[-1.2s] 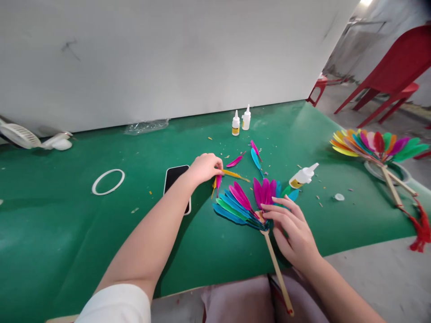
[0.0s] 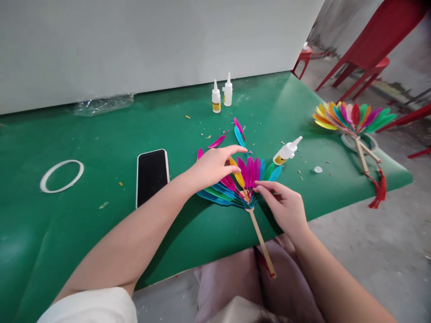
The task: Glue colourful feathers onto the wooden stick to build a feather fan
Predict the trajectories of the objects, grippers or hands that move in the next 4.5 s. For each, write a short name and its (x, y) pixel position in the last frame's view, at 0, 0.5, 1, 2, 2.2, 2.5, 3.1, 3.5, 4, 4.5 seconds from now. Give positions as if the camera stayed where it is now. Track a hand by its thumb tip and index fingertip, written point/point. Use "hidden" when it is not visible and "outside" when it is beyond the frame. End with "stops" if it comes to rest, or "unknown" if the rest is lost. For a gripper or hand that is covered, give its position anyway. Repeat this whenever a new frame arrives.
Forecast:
yellow feather: (238, 174) (240, 172) (240, 173) (239, 174) (239, 172) (245, 164) (249, 151) (247, 152) (241, 157) (242, 156)
left hand: (242, 169)/(248, 152) (245, 167)/(248, 143) (246, 170)/(248, 144) (240, 166)/(241, 143) (240, 164)/(241, 142) (247, 150)/(245, 125) (275, 178)/(272, 180) (277, 183)/(279, 187) (278, 181)/(282, 179) (276, 180)/(276, 176)
right hand: (260, 188)/(255, 183) (255, 205)/(244, 197) (253, 205)/(243, 196) (261, 201)/(252, 192) (262, 198)/(253, 190) (256, 193)/(250, 193) (271, 187)/(262, 193) (269, 190)/(264, 198) (278, 185)/(270, 188) (277, 194)/(269, 190)

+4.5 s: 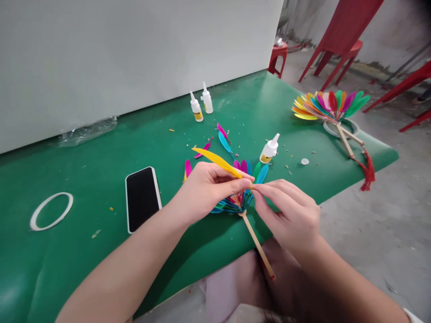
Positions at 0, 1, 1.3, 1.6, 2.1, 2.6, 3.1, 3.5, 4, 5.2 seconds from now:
yellow feather: (221, 163) (233, 157) (243, 157) (241, 156) (229, 153) (188, 180) (187, 253) (159, 251) (191, 247) (212, 231)
white glue bottle with yellow label: (269, 150) (269, 150) (269, 150) (269, 150) (269, 150) (269, 150) (276, 212) hidden (312, 224) (274, 195)
left hand: (252, 184)/(254, 179) (251, 188)/(253, 166) (254, 190)/(256, 168) (254, 188)/(256, 171) (245, 172)/(249, 172) (209, 183)/(210, 182) (199, 236)/(203, 234) (169, 229)/(180, 216) (205, 221)/(210, 220) (229, 212)/(234, 222)
right hand: (259, 197)/(249, 194) (257, 196)/(251, 197) (255, 193)/(253, 199) (261, 190)/(258, 194) (273, 177)/(275, 186) (262, 161)/(269, 150) (283, 206)/(278, 183) unknown

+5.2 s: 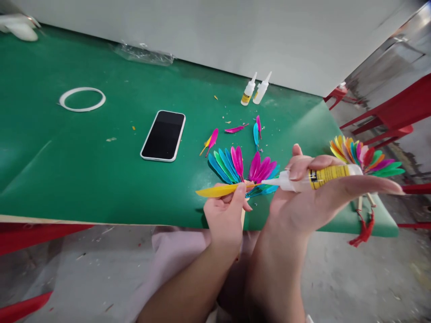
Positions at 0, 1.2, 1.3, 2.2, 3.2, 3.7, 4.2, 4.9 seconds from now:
white glue bottle with yellow label: (315, 178) (316, 181) (317, 181) (318, 181) (314, 177) (314, 177) (311, 179) (306, 182)
right hand: (355, 177)/(311, 167) (321, 163)/(317, 172) unknown

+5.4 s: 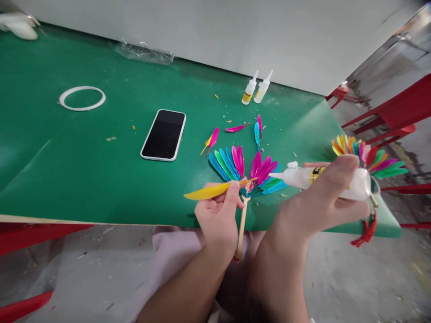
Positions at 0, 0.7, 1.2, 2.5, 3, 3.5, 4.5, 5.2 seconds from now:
yellow feather: (210, 191) (200, 137) (278, 148) (255, 141) (256, 141) (255, 140) (257, 145) (257, 146)
white glue bottle with yellow label: (320, 179) (404, 194) (310, 159) (318, 168) (318, 174) (318, 174) (310, 184) (306, 188)
left hand: (235, 182)/(234, 192) (234, 150)/(230, 146) (262, 164)/(267, 157) (268, 157)/(260, 162) (269, 157)/(260, 162) (270, 159)/(259, 164) (269, 163)/(258, 168) (266, 163)/(258, 169)
right hand: (343, 159)/(321, 170) (387, 192)/(395, 192) (296, 164)/(305, 160) (294, 161)/(304, 162) (292, 165)/(305, 167) (289, 166)/(305, 164) (281, 176)/(298, 172) (279, 182)/(295, 174)

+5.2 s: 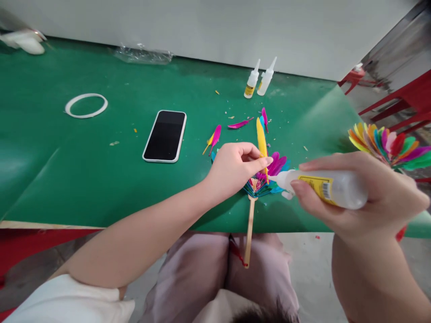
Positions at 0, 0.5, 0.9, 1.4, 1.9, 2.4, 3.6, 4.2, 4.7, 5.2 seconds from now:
yellow feather: (262, 142) (262, 141) (261, 141) (264, 143) (262, 134) (268, 127) (276, 155) (267, 161) (263, 162) (261, 161)
white glue bottle with yellow label: (322, 188) (328, 189) (332, 195) (340, 187) (330, 160) (327, 151) (319, 144) stops
left hand: (273, 159)/(264, 167) (273, 159)/(264, 166) (274, 157)/(264, 165) (278, 161)/(266, 168) (277, 154)/(267, 158) (267, 152)/(260, 154) (267, 234)/(275, 222) (255, 221)/(262, 215) (258, 220)/(263, 216) (255, 213)/(263, 208)
right hand: (288, 181)/(307, 172) (291, 184)/(310, 169) (300, 188)/(319, 176) (307, 181)/(323, 171) unknown

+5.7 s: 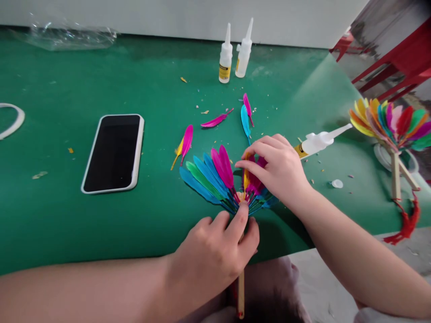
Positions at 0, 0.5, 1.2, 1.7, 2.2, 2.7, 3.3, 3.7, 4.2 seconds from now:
left hand: (245, 240)/(253, 223) (244, 239)/(254, 222) (245, 239)/(258, 219) (246, 239)/(260, 218) (247, 239)/(257, 220) (249, 253)/(254, 242) (250, 248)/(257, 228) (251, 236)/(248, 211) (248, 229)/(247, 203)
right hand: (239, 162)/(247, 160) (257, 143)/(254, 137) (253, 154)/(245, 138) (255, 152)/(248, 137) (257, 149)/(250, 136) (279, 132)/(269, 125) (270, 147)/(260, 146) (270, 185)/(246, 194) (269, 173)/(248, 179)

